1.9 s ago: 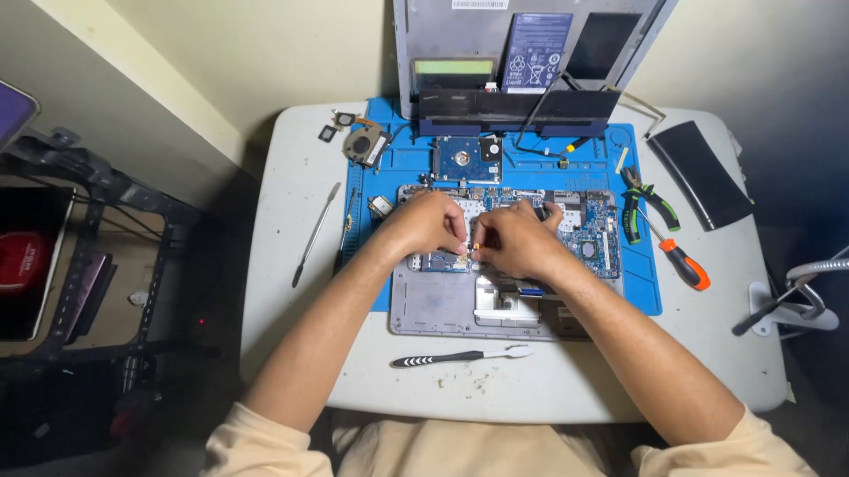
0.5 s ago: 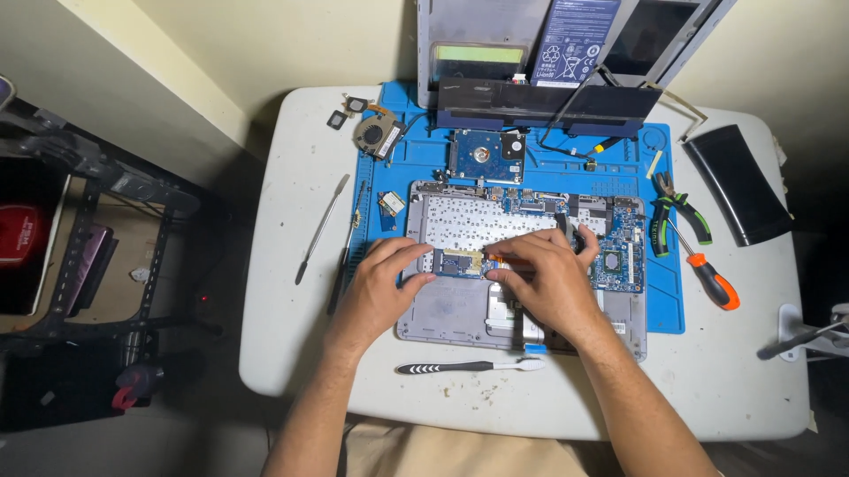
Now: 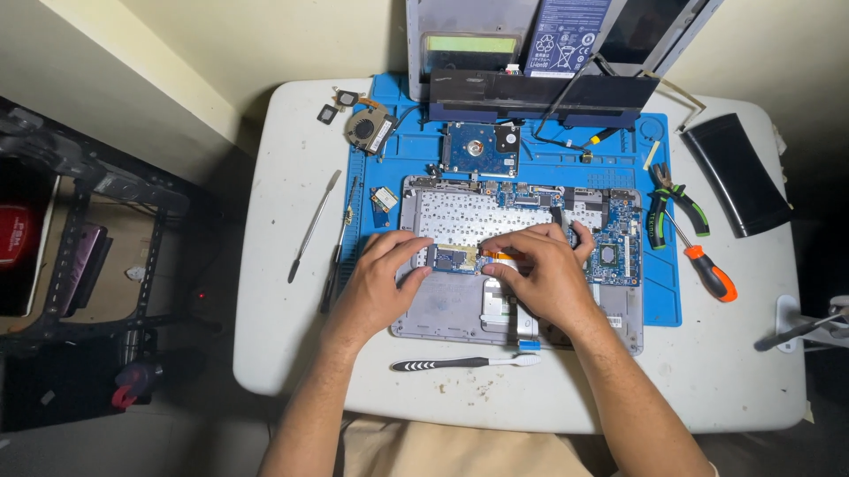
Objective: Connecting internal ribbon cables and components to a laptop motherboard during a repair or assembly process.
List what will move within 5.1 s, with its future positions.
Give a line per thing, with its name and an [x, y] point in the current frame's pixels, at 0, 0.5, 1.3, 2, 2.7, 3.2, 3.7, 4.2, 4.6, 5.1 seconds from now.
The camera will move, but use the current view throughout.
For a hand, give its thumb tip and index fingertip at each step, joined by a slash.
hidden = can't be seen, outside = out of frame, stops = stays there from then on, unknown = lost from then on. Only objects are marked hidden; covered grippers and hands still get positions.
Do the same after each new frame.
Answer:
small blue circuit board: [452, 258] [463, 258] [455, 260] [454, 261] [474, 262] [473, 262] [478, 261] [476, 264] [478, 264] [483, 267]
left hand: [427, 269]/[435, 240] [464, 270]/[467, 258] [433, 272]/[434, 244] [456, 275]/[458, 252] [469, 270]/[466, 272] [466, 272]/[467, 269] [466, 274]/[467, 267] [469, 274]/[475, 252] [472, 279]/[477, 256] [482, 281]/[482, 261]
right hand: [483, 269]/[489, 249] [484, 269]/[487, 247] [483, 269]/[486, 253] [485, 269]/[486, 248] [483, 268]/[484, 251] [480, 266]/[484, 250] [483, 278]/[490, 235] [495, 269]/[498, 241] [501, 260]/[505, 246] [504, 259]/[507, 240]

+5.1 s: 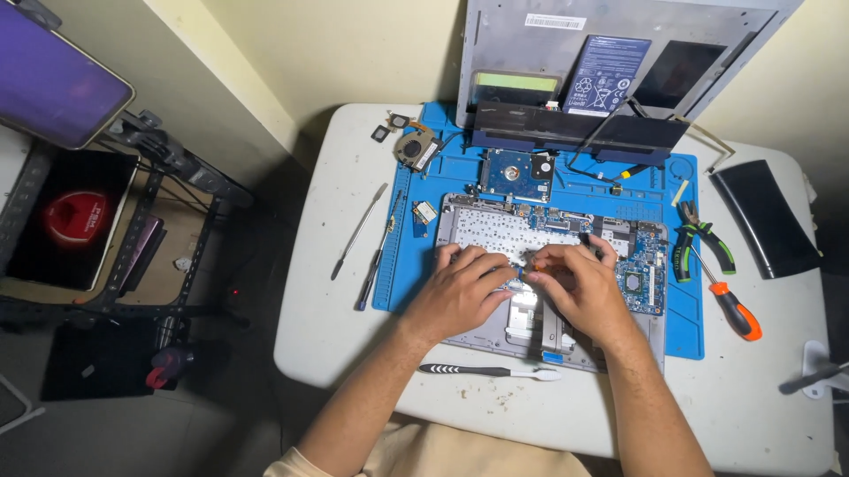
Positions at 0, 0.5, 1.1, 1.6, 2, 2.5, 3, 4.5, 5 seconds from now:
orange ribbon cable: [533, 269] [530, 271] [539, 274] [547, 272] [547, 271] [557, 268] [552, 272] hidden [595, 245]
left hand: [511, 294]/[512, 275] [508, 291]/[510, 274] [511, 292]/[517, 274] [517, 289]/[534, 276] [507, 275]/[515, 272] [502, 271]/[521, 280] [505, 271]/[526, 278] [519, 282]/[530, 274] [520, 284]/[529, 274]
right hand: [533, 276]/[537, 259] [526, 291]/[532, 254] [532, 293]/[540, 241] [535, 290]/[542, 247] [541, 279]/[540, 256] [548, 278]/[544, 258] [541, 282]/[542, 258] [551, 275]/[547, 275] [527, 285]/[532, 259]

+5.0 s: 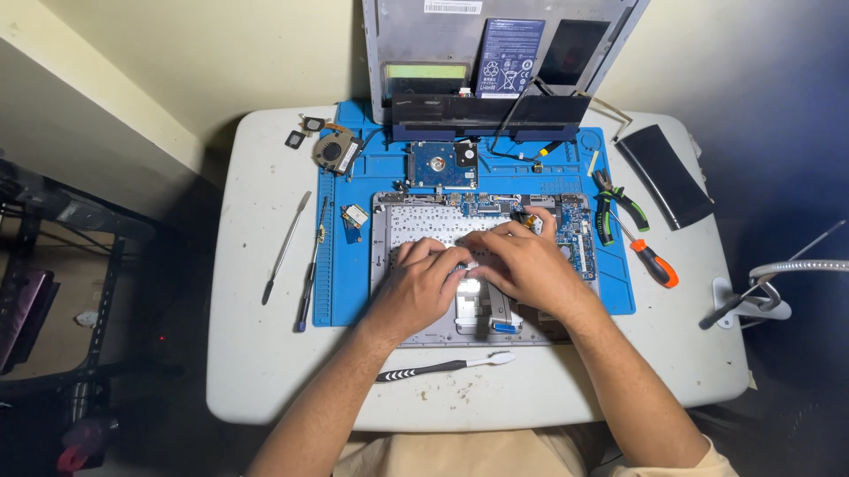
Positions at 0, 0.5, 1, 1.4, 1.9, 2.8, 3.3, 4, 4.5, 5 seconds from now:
white ribbon cable with blue tip: [475, 266] [481, 265] [489, 265] [490, 260] [492, 263] [491, 263] [491, 262] [487, 260] stops
small blue circuit board: hidden hidden hidden hidden [414, 263] [414, 263] [439, 264] stops
left hand: [462, 272]/[469, 261] [461, 272]/[468, 264] [476, 268]/[483, 269] [475, 266]/[477, 274] [476, 266]/[477, 279] [474, 268]/[476, 278] [428, 247]/[428, 249] [451, 282]/[452, 259] stops
right hand: [469, 272]/[470, 245] [472, 274]/[472, 256] [473, 274]/[478, 261] [477, 261]/[475, 251] [473, 263]/[479, 260] [477, 265]/[478, 263] [475, 263]/[476, 263] stops

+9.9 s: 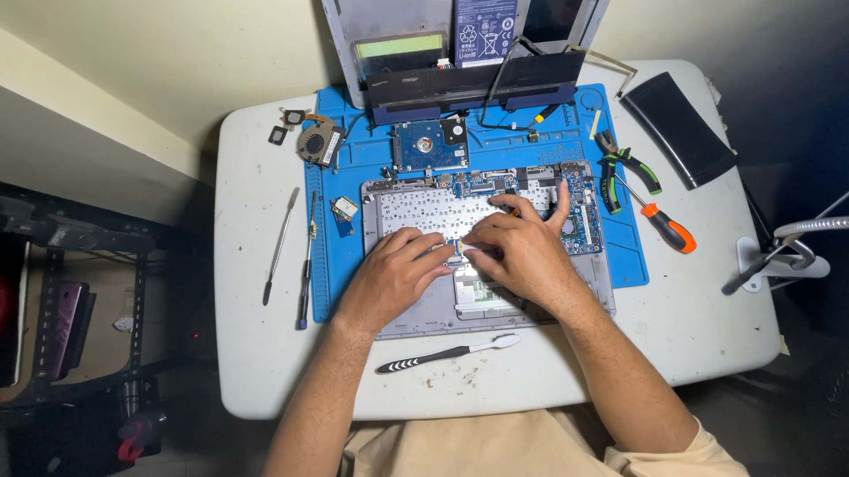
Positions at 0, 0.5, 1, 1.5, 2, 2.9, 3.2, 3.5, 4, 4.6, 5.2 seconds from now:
orange ribbon cable: [503, 200] [503, 200] [503, 200] [503, 200] [450, 248] [436, 248] stops
right hand: [470, 251]/[471, 245] [472, 253]/[471, 249] [467, 255]/[466, 251] [488, 243]/[470, 208] [466, 255]/[461, 247] [457, 248]/[453, 238] [455, 245]/[450, 233] [454, 247]/[446, 233] [457, 247]/[452, 242] [458, 250]/[454, 248] [456, 250]/[455, 248]

